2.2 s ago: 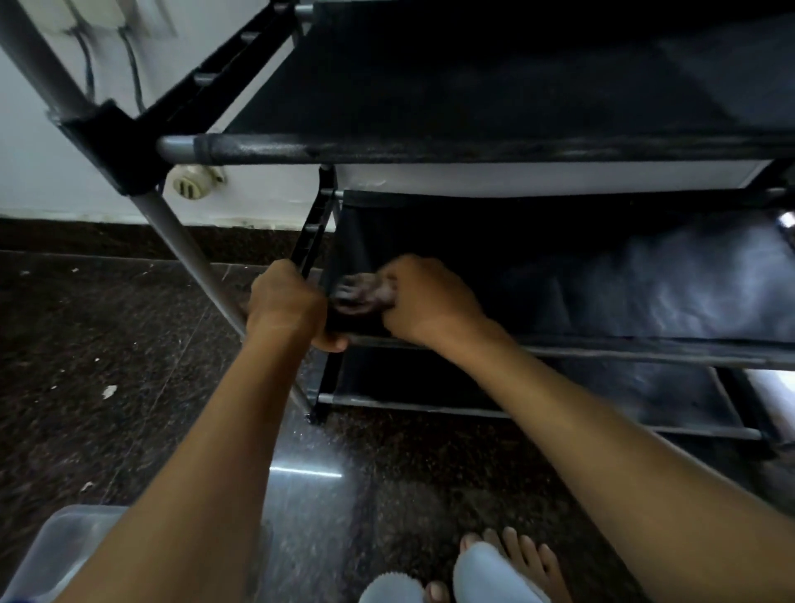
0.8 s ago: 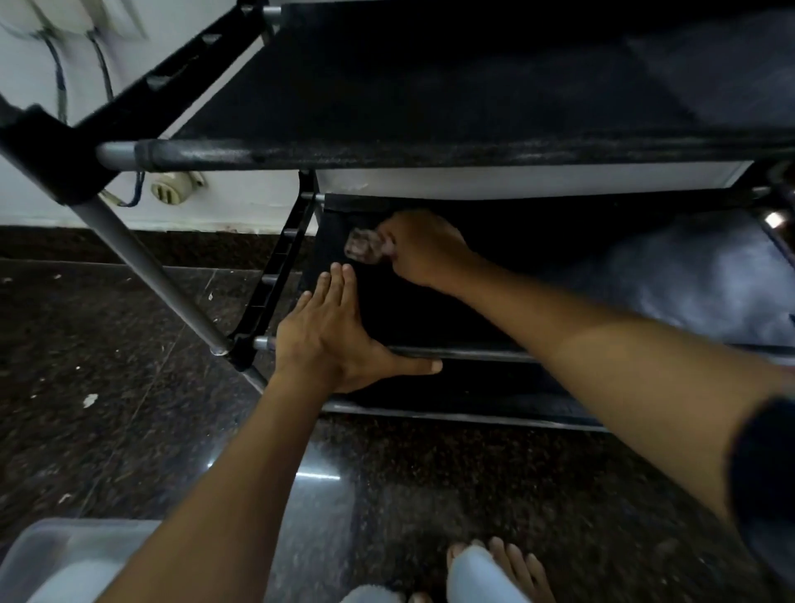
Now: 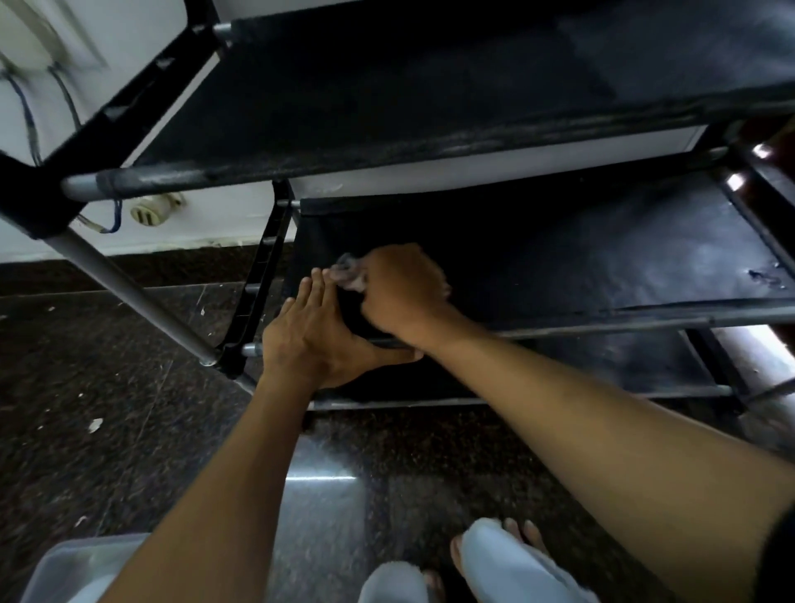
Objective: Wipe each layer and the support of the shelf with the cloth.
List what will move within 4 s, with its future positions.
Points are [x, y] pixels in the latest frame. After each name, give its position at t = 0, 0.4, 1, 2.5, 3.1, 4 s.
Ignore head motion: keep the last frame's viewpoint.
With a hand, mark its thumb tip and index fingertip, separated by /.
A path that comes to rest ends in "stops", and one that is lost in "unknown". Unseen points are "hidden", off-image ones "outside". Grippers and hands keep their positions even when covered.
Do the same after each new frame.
crumpled pinkish checked cloth: [352, 272] [579, 249] [519, 262] [579, 273] [639, 267] [738, 263]
left hand: [417, 357]/[330, 261] [420, 356]/[328, 260] [424, 354]/[324, 264] [640, 340]/[513, 245] [645, 339]/[513, 242] [648, 339]/[516, 242]
right hand: [372, 279]/[369, 267] [601, 269]/[601, 257] [547, 270]/[541, 269] [617, 283]/[591, 264] [657, 271]/[652, 263] [771, 269]/[764, 255]

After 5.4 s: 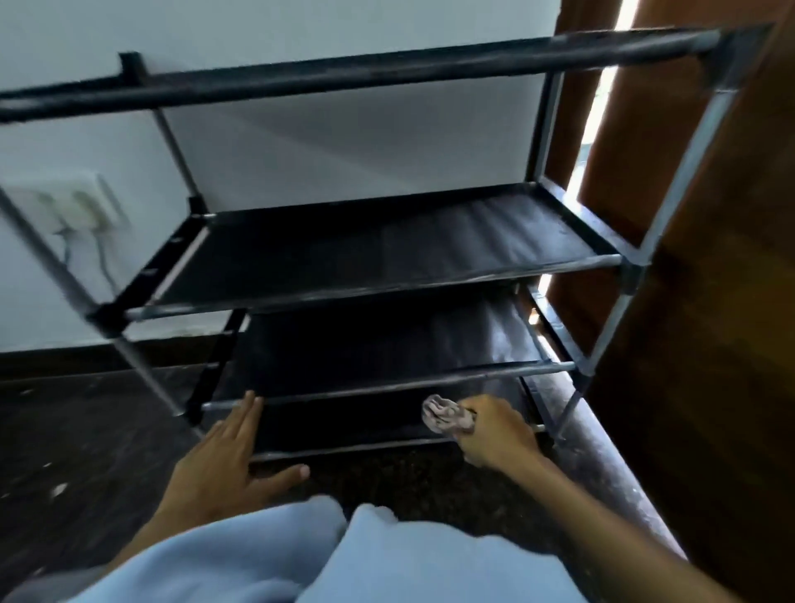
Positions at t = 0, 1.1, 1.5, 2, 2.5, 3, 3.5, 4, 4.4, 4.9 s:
crumpled pinkish checked cloth: [447, 415] [289, 444] [370, 414] [261, 432] [469, 415] [276, 438] [451, 407] [361, 417] [501, 398] [394, 413]
left hand: [306, 462]/[259, 384] [270, 500]/[256, 447] [260, 481]/[261, 443] [270, 475]/[266, 447] [276, 475]/[265, 452] [279, 476]/[270, 453] [286, 470]/[269, 450] [320, 468]/[283, 440] [317, 446]/[291, 455] [319, 446]/[296, 448]
right hand: [452, 425]/[455, 426] [299, 454]/[286, 440] [375, 429]/[365, 409] [270, 436]/[273, 436] [459, 422]/[471, 422] [284, 444]/[290, 437] [445, 422]/[454, 416] [369, 431]/[365, 421] [499, 407]/[506, 404] [399, 416]/[403, 410]

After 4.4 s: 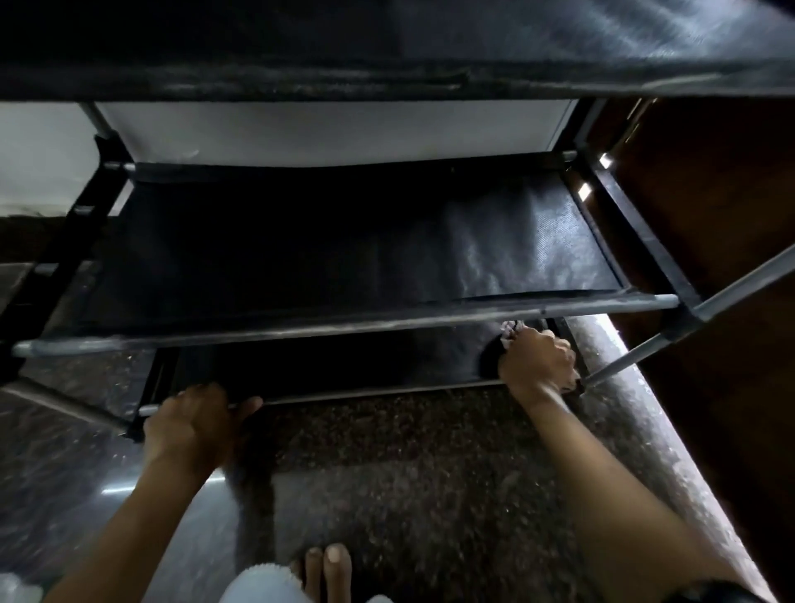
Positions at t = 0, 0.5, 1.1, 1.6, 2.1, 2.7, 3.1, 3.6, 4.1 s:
crumpled pinkish checked cloth: [517, 333] [372, 349] [371, 362] [305, 395] [296, 406] hidden hidden hidden hidden
left hand: [257, 395]/[220, 404] [261, 395]/[227, 394] [262, 393]/[222, 398] [269, 403]/[221, 376] [162, 443]/[92, 334] unknown
right hand: [515, 345]/[521, 340] [379, 354]/[384, 344] [368, 370]/[368, 352] [319, 417]/[314, 378] [350, 431]/[310, 374] unknown

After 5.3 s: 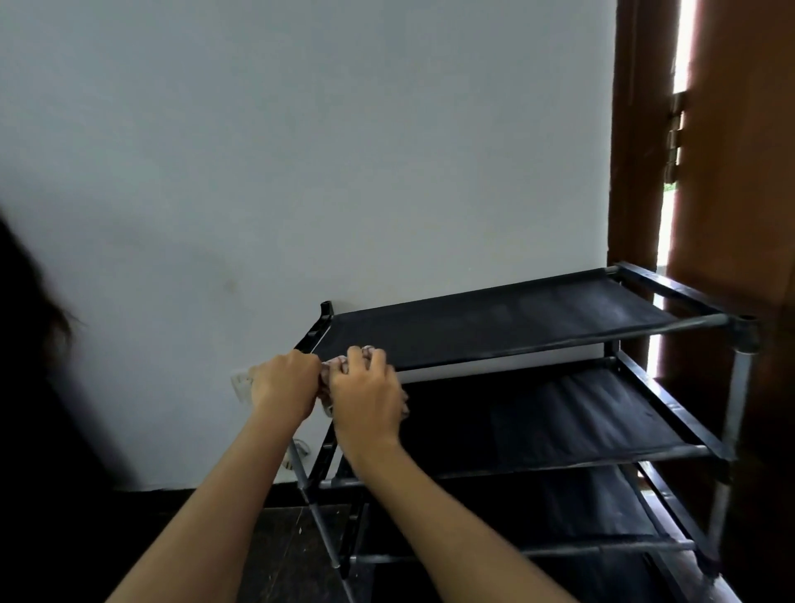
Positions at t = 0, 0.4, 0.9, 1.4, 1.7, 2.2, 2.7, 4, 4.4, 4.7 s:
crumpled pinkish checked cloth: [335, 375] [524, 350] [412, 360] [601, 328] [475, 357] [643, 328] [698, 338] [693, 349] [355, 486] [359, 483]
left hand: [298, 378]/[303, 371] [316, 373]/[313, 376] [419, 400]/[398, 345] [422, 403]/[389, 350] [486, 392]/[452, 331] [487, 392]/[449, 337] [497, 396]/[469, 333] [325, 473]/[321, 415] [346, 515]/[330, 464] [333, 527]/[322, 465]
right hand: [336, 394]/[339, 367] [525, 371]/[526, 332] [424, 357]/[423, 343] [605, 348]/[622, 320] [474, 368]/[478, 330] [651, 346]/[653, 316] [695, 357]/[708, 318] [637, 388]/[627, 389] [354, 509]/[356, 467] [352, 505]/[356, 472]

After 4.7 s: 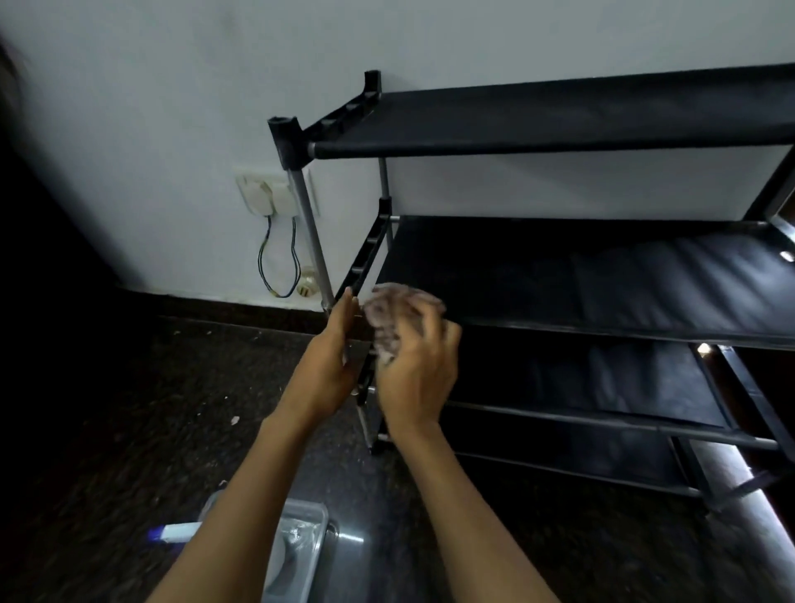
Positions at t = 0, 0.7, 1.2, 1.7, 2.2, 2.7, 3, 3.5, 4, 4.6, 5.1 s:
crumpled pinkish checked cloth: [395, 315] [465, 329] [439, 316] [382, 305] [521, 325] [391, 320] [561, 339] [448, 322] [603, 332] [569, 326] [786, 346]
left hand: [357, 357]/[350, 287] [347, 354]/[354, 288] [346, 357]/[351, 288] [355, 348]/[347, 285] [348, 358]/[351, 286] [363, 355]/[348, 281] [358, 360]/[354, 281] [354, 355]/[370, 291] [367, 371]/[370, 289] [528, 368]/[515, 283] [504, 357]/[507, 294]
right hand: [384, 337]/[394, 302] [453, 353]/[460, 316] [438, 344]/[449, 306] [386, 312]/[398, 295] [519, 333]/[524, 305] [395, 354]/[391, 304] [593, 349]/[562, 320] [460, 343]/[449, 307] [621, 366]/[604, 319] [584, 314]/[585, 317] outside

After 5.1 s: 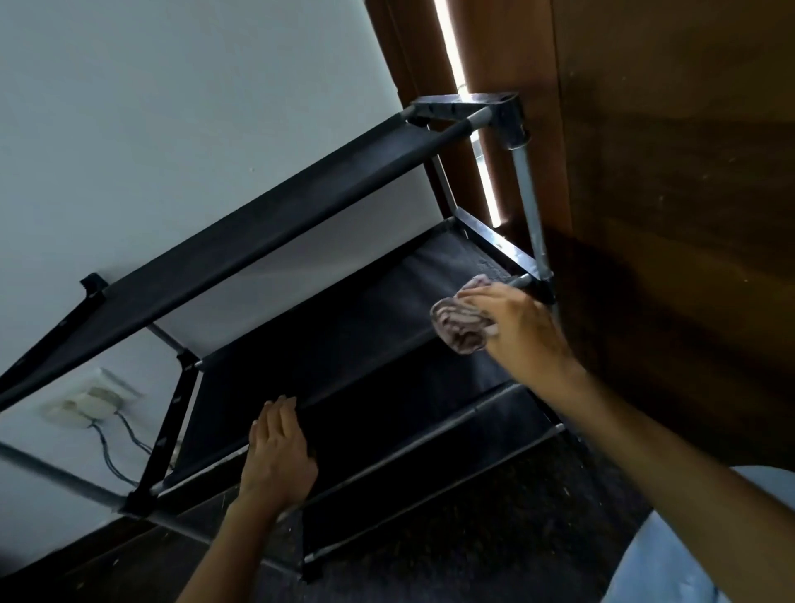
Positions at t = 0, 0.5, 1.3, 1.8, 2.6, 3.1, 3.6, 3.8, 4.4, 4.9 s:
crumpled pinkish checked cloth: [461, 318] [366, 386] [485, 321] [492, 304] [406, 318] [466, 336] [484, 341] [402, 397] [373, 485] [274, 525]
left hand: [306, 442]/[282, 389] [320, 432]/[283, 390] [326, 441]/[286, 394] [325, 442]/[287, 395] [338, 444]/[288, 399] [347, 435]/[287, 389] [345, 428]/[287, 386] [333, 430]/[281, 379] [204, 534]/[226, 488] [259, 548]/[250, 501]
right hand: [474, 323]/[459, 298] [396, 398]/[362, 369] [499, 344]/[481, 288] [490, 324]/[493, 288] [409, 323]/[427, 302] [477, 369]/[471, 331] [482, 332]/[482, 324] [404, 388]/[398, 389] [395, 497]/[357, 469] [293, 547]/[272, 530]

